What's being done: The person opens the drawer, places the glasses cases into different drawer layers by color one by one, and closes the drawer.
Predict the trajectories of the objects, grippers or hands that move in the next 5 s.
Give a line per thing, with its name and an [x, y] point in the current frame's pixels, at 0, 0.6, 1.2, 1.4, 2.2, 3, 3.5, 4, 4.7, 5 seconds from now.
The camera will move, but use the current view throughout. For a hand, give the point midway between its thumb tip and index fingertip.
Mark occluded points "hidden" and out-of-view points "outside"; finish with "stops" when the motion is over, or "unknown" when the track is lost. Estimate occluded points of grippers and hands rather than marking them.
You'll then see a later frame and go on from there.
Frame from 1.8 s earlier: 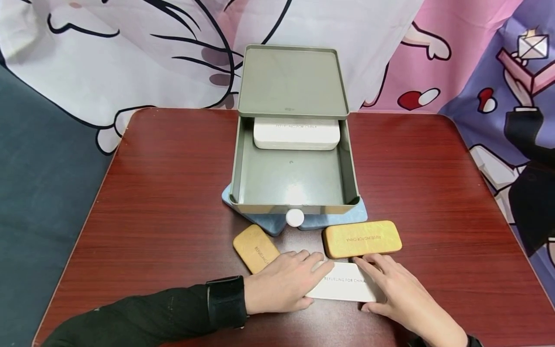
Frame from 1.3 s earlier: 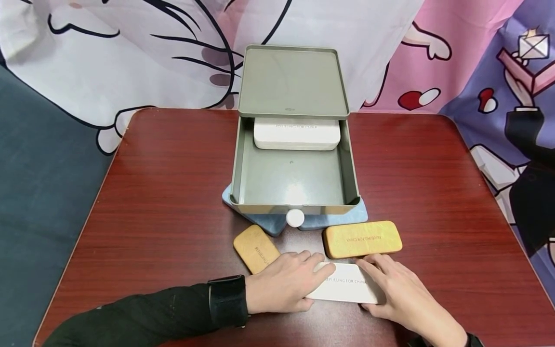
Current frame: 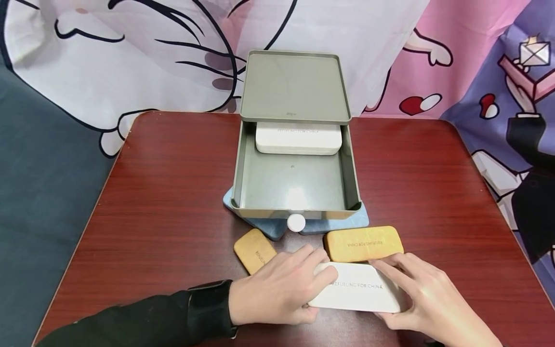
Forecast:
white glasses case: [354, 287] [360, 288] [355, 270] [352, 263] [347, 245] [334, 230] [325, 219] [315, 206] [309, 193] [309, 191]
left hand: [311, 290] [313, 294] [310, 272] [307, 265] [299, 245] [284, 232] [275, 223] [266, 212] [260, 200] [259, 198]
right hand: [368, 288] [372, 287] [372, 270] [370, 263] [369, 249] [363, 237] [353, 227] [342, 212] [336, 199] [336, 197]

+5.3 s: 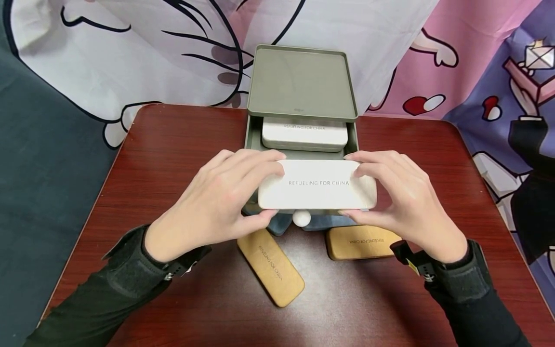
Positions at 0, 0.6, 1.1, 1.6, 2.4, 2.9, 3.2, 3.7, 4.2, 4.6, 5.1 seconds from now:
white glasses case: [317, 184] [314, 178] [311, 174] [310, 169] [307, 165] [305, 163] stops
left hand: [268, 190] [267, 183] [269, 180] [268, 176] [267, 171] stops
right hand: [344, 191] [340, 186] [334, 183] [333, 177] [327, 175] [324, 173] stops

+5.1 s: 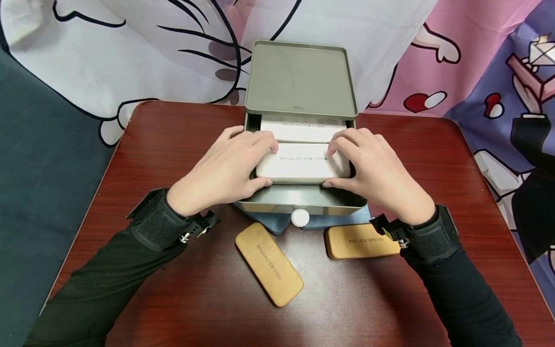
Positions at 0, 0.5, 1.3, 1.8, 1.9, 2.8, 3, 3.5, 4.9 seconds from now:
gray-green drawer with white knob: [301, 191] [301, 191] [301, 191] [300, 195] [300, 195] [302, 187] [301, 183] [303, 175] [302, 157]
left hand: [265, 167] [264, 167] [249, 176] [245, 178] [243, 175] [242, 162] [242, 158] [244, 150] [248, 134]
right hand: [322, 172] [325, 172] [341, 187] [346, 182] [346, 181] [347, 171] [347, 167] [348, 160] [338, 142]

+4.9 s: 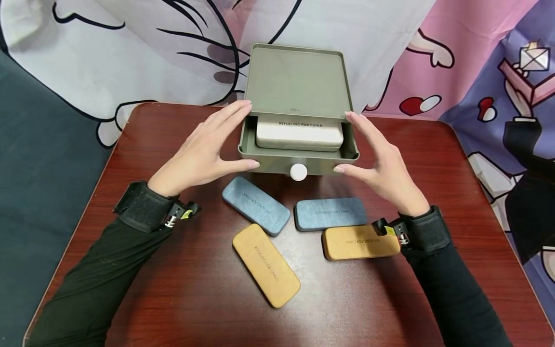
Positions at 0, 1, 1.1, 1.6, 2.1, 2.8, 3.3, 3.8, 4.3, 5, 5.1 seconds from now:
gray-green drawer with white knob: [299, 157] [298, 147] [298, 145] [297, 140] [297, 135] [298, 131] [297, 128] stops
left hand: [246, 136] [248, 130] [248, 128] [249, 125] [249, 122] [249, 118] [248, 116] [249, 115] [250, 117] [274, 158] [277, 163]
right hand: [335, 143] [334, 135] [333, 133] [332, 129] [331, 124] [330, 120] [330, 119] [329, 119] stops

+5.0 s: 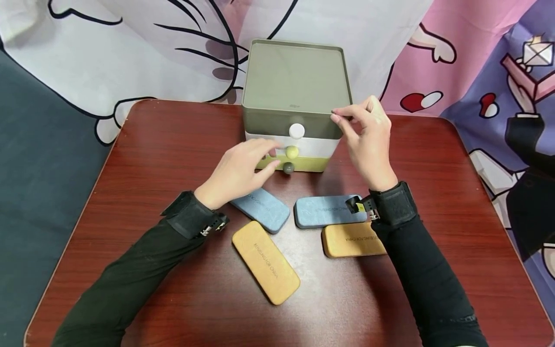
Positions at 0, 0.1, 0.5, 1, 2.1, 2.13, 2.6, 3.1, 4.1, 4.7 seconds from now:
white drawer with yellow-green knob: [292, 147] [292, 147] [294, 146] [296, 146] [292, 149] [292, 149] [291, 153] [291, 157] [289, 164] [288, 169]
left hand: [273, 155] [277, 160] [286, 158] [286, 157] [286, 164] [286, 165] [284, 175] [283, 183] [280, 194] [280, 205]

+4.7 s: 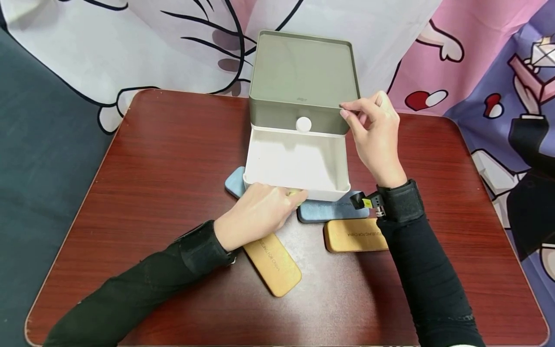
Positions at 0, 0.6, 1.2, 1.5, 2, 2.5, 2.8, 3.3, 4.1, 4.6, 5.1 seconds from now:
yellow glasses case: [268, 255] [268, 255] [268, 255] [268, 255] [268, 255] [268, 255] [268, 255] [268, 255] [273, 257] [277, 269] [285, 270]
left hand: [286, 199] [287, 213] [286, 217] [285, 218] [288, 219] [289, 235] [277, 265] [270, 252] [270, 257] [273, 268] [279, 267]

